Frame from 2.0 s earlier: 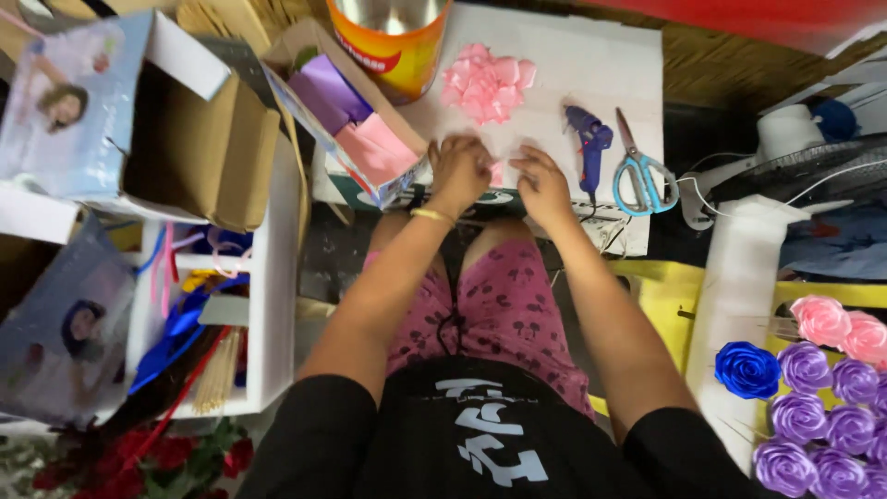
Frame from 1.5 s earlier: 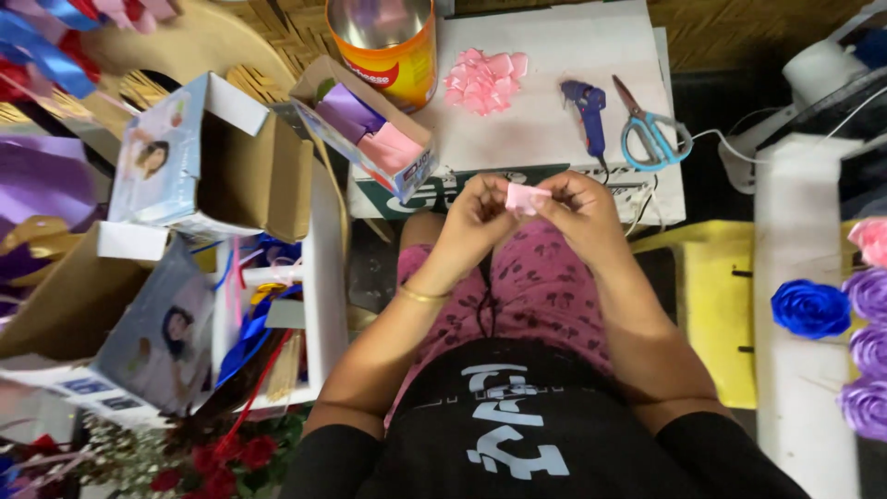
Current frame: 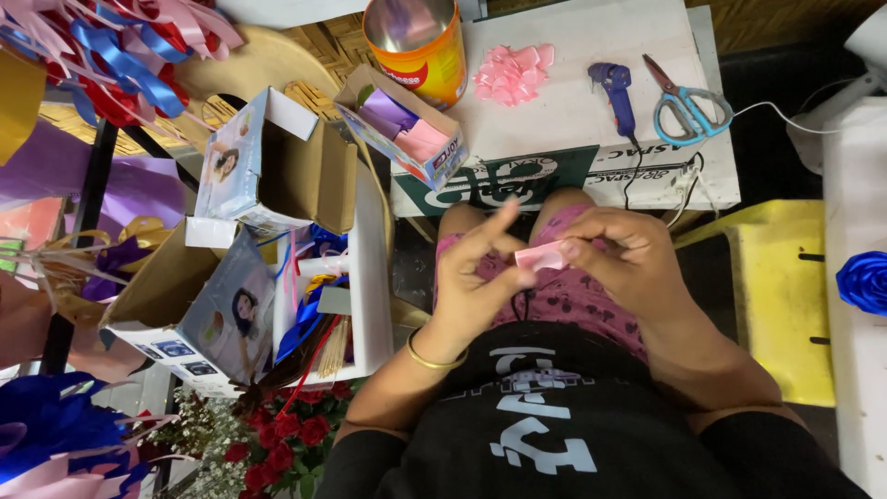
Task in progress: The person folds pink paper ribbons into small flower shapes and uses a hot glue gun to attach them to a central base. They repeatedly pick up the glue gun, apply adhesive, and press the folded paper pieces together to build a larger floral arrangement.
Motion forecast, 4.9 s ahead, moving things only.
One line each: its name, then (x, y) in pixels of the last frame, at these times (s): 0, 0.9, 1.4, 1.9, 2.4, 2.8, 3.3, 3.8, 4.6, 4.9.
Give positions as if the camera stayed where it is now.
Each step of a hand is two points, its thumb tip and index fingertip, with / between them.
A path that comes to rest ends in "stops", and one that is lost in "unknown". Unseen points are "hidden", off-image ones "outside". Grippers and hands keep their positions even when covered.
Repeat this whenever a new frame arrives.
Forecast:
pink ribbon petal: (542, 256) (546, 248) (541, 250) (538, 251) (544, 250) (525, 240) (535, 99) hidden hidden hidden
left hand: (537, 270)/(517, 204) (533, 248)/(528, 226) (538, 252)/(537, 220) (542, 251)/(542, 243) (533, 249)/(535, 241) (509, 233)/(510, 231) (410, 237)/(417, 245) (371, 215)/(372, 216) (415, 146)/(416, 136) (404, 128)/(408, 128)
right hand: (557, 246)/(557, 246) (567, 238)/(572, 245) (561, 243)/(565, 246) (547, 246)/(550, 243) (559, 240)/(561, 244) (537, 237)/(536, 229) (550, 96)/(549, 90) (559, 113)/(559, 131) (654, 296)/(649, 306) (667, 279)/(666, 292)

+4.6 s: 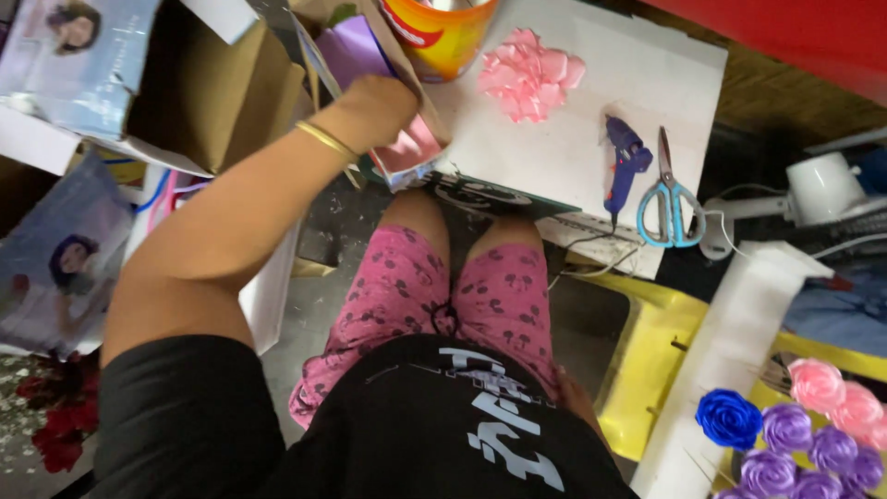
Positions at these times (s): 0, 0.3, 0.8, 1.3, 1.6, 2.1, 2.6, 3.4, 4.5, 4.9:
pink ribbon petal: hidden hidden (546, 150) (528, 165) stops
blue hot glue gun: (626, 157) (626, 157) (626, 157) (600, 170) (589, 173) (584, 172) (583, 183) (623, 167) (615, 156) (615, 156)
left hand: (386, 140)/(392, 124) (380, 111)/(385, 111) (542, 157)/(549, 150) (523, 174)/(527, 155) (521, 176)/(526, 155) (519, 174)/(525, 154) (519, 174)/(523, 155) (518, 175)/(521, 174) stops
right hand: (560, 367)/(549, 364) (580, 367)/(572, 370) (631, 198)/(655, 188) (586, 186)/(591, 190) (574, 184)/(590, 193) (569, 182)/(585, 191) (566, 197)/(582, 202) (613, 174)/(604, 190) (510, 214)/(522, 189) (505, 216)/(519, 186)

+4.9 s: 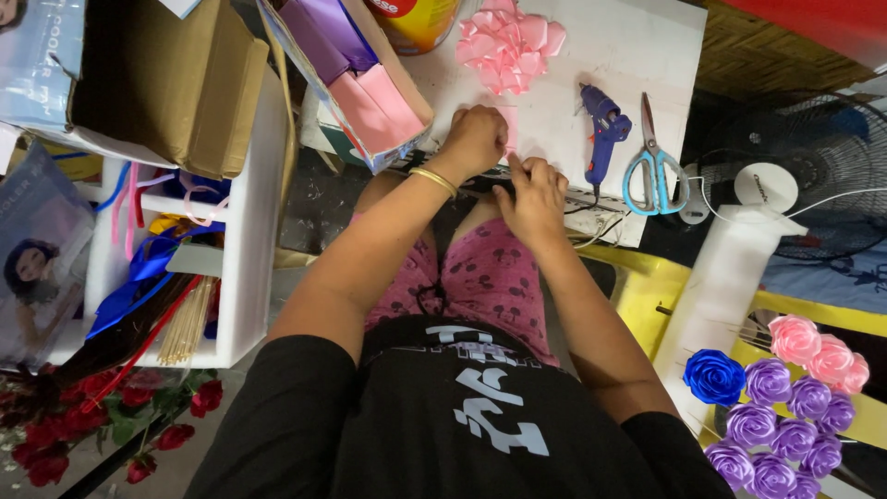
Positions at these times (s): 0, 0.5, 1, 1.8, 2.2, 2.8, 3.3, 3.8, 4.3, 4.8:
left hand: (504, 149)/(503, 144) (501, 148)/(499, 134) (503, 147)/(501, 133) (504, 145)/(510, 124) (503, 145)/(510, 126) (502, 146)/(509, 128) (503, 147)/(511, 129) (505, 143)/(511, 130) (503, 147)/(509, 126) (503, 145)/(507, 122)
right hand: (495, 190)/(509, 158) (522, 165)/(535, 130) (514, 116)/(511, 103) (523, 123)/(518, 119) (528, 128)/(518, 125) (511, 169)/(511, 160) (514, 147)/(516, 141) (511, 147)/(515, 144) (524, 124)/(528, 110) (520, 123)/(522, 117)

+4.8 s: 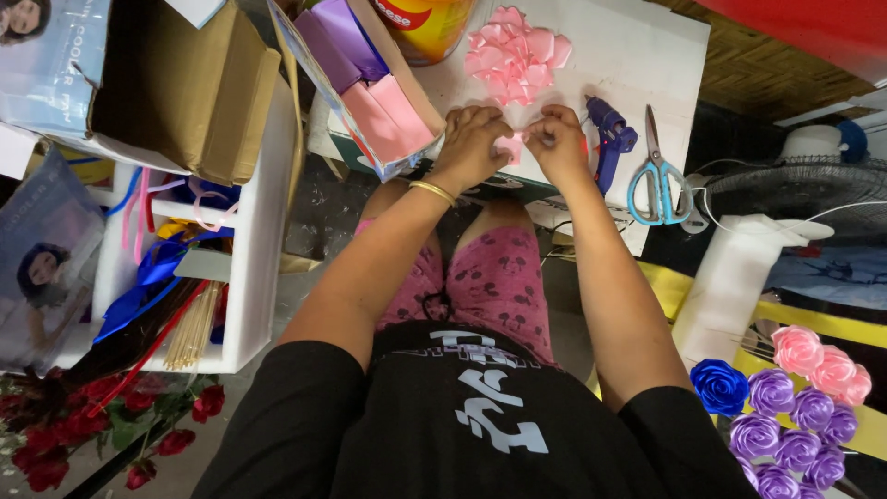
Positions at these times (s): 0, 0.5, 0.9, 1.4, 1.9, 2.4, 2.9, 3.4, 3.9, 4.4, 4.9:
pink ribbon petal: (511, 144) (512, 147) (511, 146) (532, 177) (567, 359) outside outside outside outside outside outside
left hand: (508, 158)/(512, 135) (509, 159)/(510, 136) (510, 158)/(514, 131) (525, 171)/(523, 163) (563, 348)/(574, 342) outside outside outside outside outside outside
right hand: (525, 137)/(527, 131) (526, 154)/(521, 146) (528, 163)/(517, 153) (548, 192)/(560, 171) (561, 364)/(570, 347) outside outside outside outside outside outside

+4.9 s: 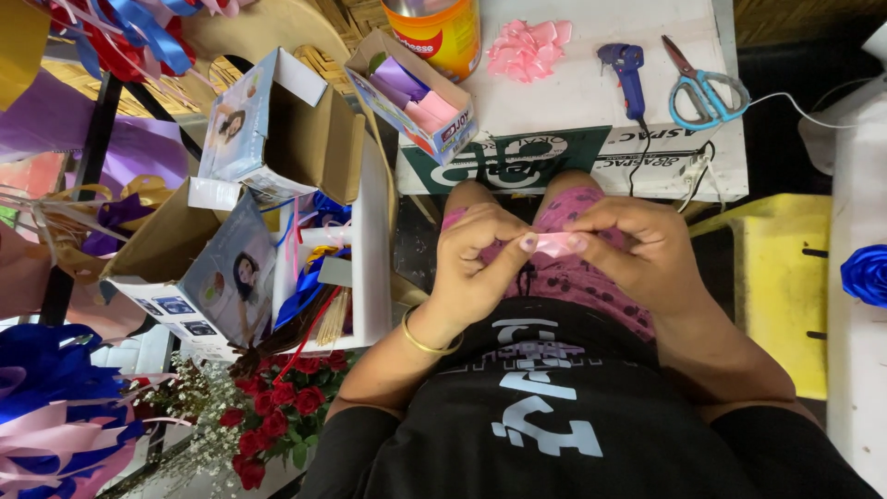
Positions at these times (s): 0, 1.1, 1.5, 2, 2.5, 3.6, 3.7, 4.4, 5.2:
pink ribbon petal: (556, 244) (545, 59) hidden hidden hidden hidden hidden hidden hidden
left hand: (535, 235)/(537, 242) (398, 221)/(417, 242) (426, 220)/(421, 224) (433, 220)/(434, 211) (401, 275)/(451, 258) (522, 336)/(511, 215) (527, 319)/(511, 206) (479, 269)/(447, 223) (441, 232)/(446, 219)
right hand: (569, 239)/(571, 235) (555, 57)/(556, 49) (550, 122)/(551, 122) (634, 139)/(556, 174) (642, 191)/(519, 225) (484, 341)/(465, 334) (482, 331)/(476, 336) (541, 244)/(540, 207) (705, 368)/(677, 371)

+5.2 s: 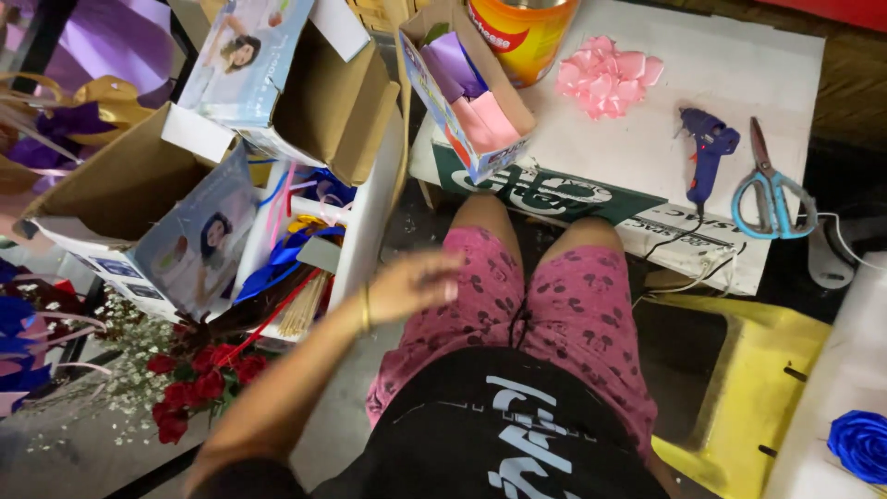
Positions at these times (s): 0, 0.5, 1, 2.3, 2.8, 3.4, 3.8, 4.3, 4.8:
left hand: (451, 282)/(459, 263) (480, 143)/(496, 125) (483, 128)/(483, 119) (468, 119)/(489, 127) (490, 123)/(480, 122) (494, 106)/(488, 112) (444, 157)/(435, 177) (471, 311)/(464, 304) (476, 141)/(493, 135)

